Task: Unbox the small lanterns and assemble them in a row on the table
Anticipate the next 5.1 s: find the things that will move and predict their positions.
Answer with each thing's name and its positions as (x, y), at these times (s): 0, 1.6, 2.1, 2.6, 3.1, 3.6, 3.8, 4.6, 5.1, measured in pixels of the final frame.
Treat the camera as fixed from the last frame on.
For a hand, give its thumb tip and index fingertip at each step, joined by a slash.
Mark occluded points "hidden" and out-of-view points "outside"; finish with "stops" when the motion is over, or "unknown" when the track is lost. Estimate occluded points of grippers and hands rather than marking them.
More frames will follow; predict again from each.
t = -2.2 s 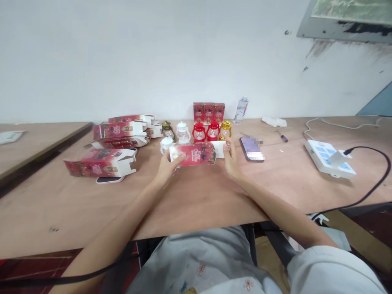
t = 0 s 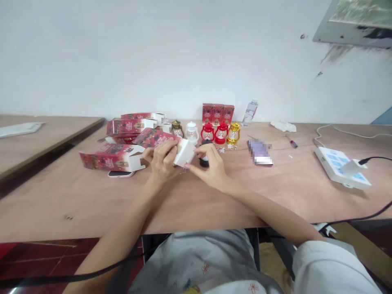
red lantern carton: (164, 145) (115, 149) (117, 153) (116, 139) stops
small black lantern: (205, 155) (206, 152) (207, 154) (208, 153) (192, 152) (193, 158) (192, 157) (193, 157) (200, 167)
left hand: (189, 160)/(174, 150) (133, 153)/(137, 150) (124, 146)/(130, 145) (198, 161)/(192, 144) (186, 149)/(182, 148) (185, 151)/(184, 153) (186, 149)/(184, 153) (187, 149)/(184, 155) (195, 157)/(192, 162)
right hand: (187, 166)/(193, 154) (201, 161)/(200, 143) (204, 158)/(203, 147) (206, 159)/(216, 149) (221, 149)/(216, 154) (213, 152)/(216, 159) (210, 155)/(216, 160) (213, 154)/(218, 158) (214, 149)/(215, 160)

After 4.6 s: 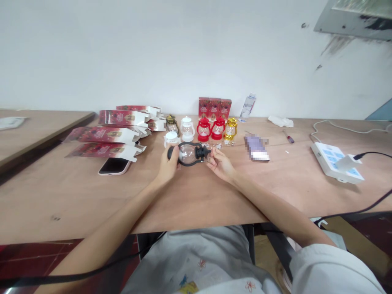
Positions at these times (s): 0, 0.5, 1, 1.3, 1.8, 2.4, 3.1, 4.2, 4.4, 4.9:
small black lantern: (188, 154) (195, 163) (197, 165) (197, 165) (172, 136) (160, 144) (187, 160) (184, 157) (186, 159) (187, 165)
left hand: (181, 145)/(179, 152) (190, 153)/(188, 158) (193, 155)/(190, 162) (192, 155)/(189, 158) (164, 139)/(161, 141) (174, 145)/(162, 132) (193, 164)/(193, 153) (189, 161)/(188, 148) (191, 163)/(192, 152) (192, 167)/(195, 157)
right hand: (209, 150)/(214, 154) (210, 145)/(210, 157) (213, 145)/(218, 159) (221, 137)/(224, 151) (203, 160)/(198, 151) (198, 167)/(194, 165) (195, 163)/(193, 165) (201, 161)/(197, 158) (197, 160)/(194, 160) (194, 164)/(192, 165)

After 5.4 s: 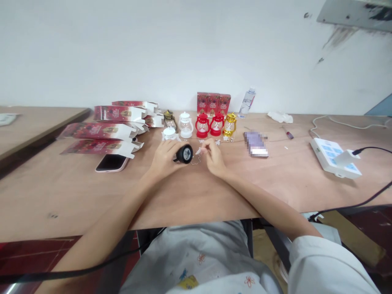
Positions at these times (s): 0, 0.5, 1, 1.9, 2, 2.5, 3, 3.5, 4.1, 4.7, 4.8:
small black lantern: (184, 154) (184, 154) (185, 160) (186, 159) (186, 159) (187, 159) (184, 153) (183, 153) (164, 139) (161, 135) (154, 132)
left hand: (190, 159)/(189, 147) (189, 159)/(189, 146) (190, 161)/(192, 152) (191, 163)/(193, 152) (191, 163)/(193, 152) (194, 165)/(193, 153) (190, 157)/(188, 144) (190, 156)/(200, 156) (164, 140)/(162, 127) (165, 139)/(160, 124) (159, 134)/(150, 117)
right hand: (202, 148)/(202, 153) (194, 154)/(194, 155) (192, 161)/(191, 163) (194, 160)/(190, 163) (194, 160)/(191, 164) (195, 159)/(193, 163) (199, 153)/(198, 153) (191, 163)/(191, 166) (194, 156)/(189, 158) stops

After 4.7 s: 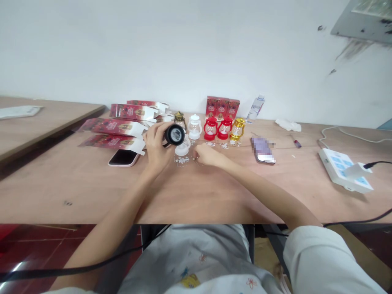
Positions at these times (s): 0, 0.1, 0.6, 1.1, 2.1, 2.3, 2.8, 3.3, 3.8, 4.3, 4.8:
small black lantern: (173, 135) (168, 131) (153, 142) (212, 127) (199, 139) (198, 139) (199, 135) stops
red lantern carton: (211, 106) (211, 106) (211, 106) (211, 106) (211, 106) (211, 106) (211, 106) (211, 106) (213, 96) (213, 153) (204, 147)
left hand: (176, 139)/(173, 124) (171, 134)/(165, 117) (162, 147)/(152, 133) (199, 158)/(203, 147) (204, 167)/(206, 161) (203, 167)/(205, 162) (203, 166)/(207, 161) (203, 168)/(209, 163) (206, 170)/(212, 165) (202, 156)/(193, 138) (197, 149)/(188, 139)
right hand: (201, 160)/(195, 160) (201, 159)/(195, 160) (192, 140)/(189, 145) (210, 121)/(213, 118) (197, 132)/(198, 129) (196, 133)/(197, 129) (209, 117)/(209, 115) (212, 112)/(212, 97) (208, 100)/(217, 89) (233, 155)/(233, 143) (237, 148)/(228, 144)

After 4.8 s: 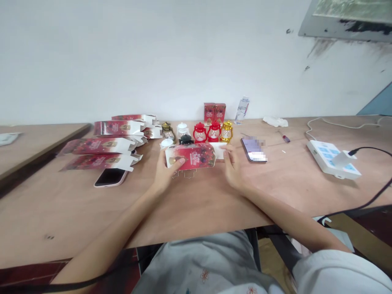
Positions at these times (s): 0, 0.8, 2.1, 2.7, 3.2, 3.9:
red lantern carton: (193, 156) (195, 158) (173, 155) (171, 158) (170, 157) (167, 156)
left hand: (185, 159)/(176, 150) (192, 168)/(175, 148) (189, 176)/(187, 174) (191, 170)/(194, 164) (186, 167)/(191, 162) (181, 162)/(186, 160)
right hand: (226, 153)/(217, 149) (212, 159)/(211, 159) unknown

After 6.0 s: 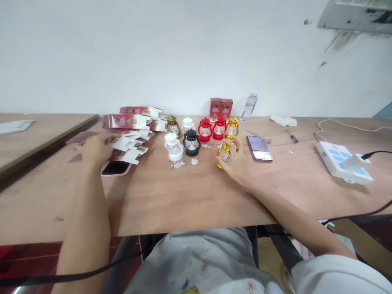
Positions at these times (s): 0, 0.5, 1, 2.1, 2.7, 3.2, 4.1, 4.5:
red lantern carton: (91, 122) (100, 124) (109, 126) stops
small gold lantern: (225, 154) (217, 161) (215, 157) (198, 151) (201, 162) (204, 164) (187, 161) (197, 165)
right hand: (219, 157)/(222, 141) (212, 166)/(221, 144) (219, 162)/(226, 143) (219, 153)/(220, 158) (218, 153)/(220, 156) (221, 153)/(223, 156) (210, 165)/(211, 168) (212, 162)/(210, 162)

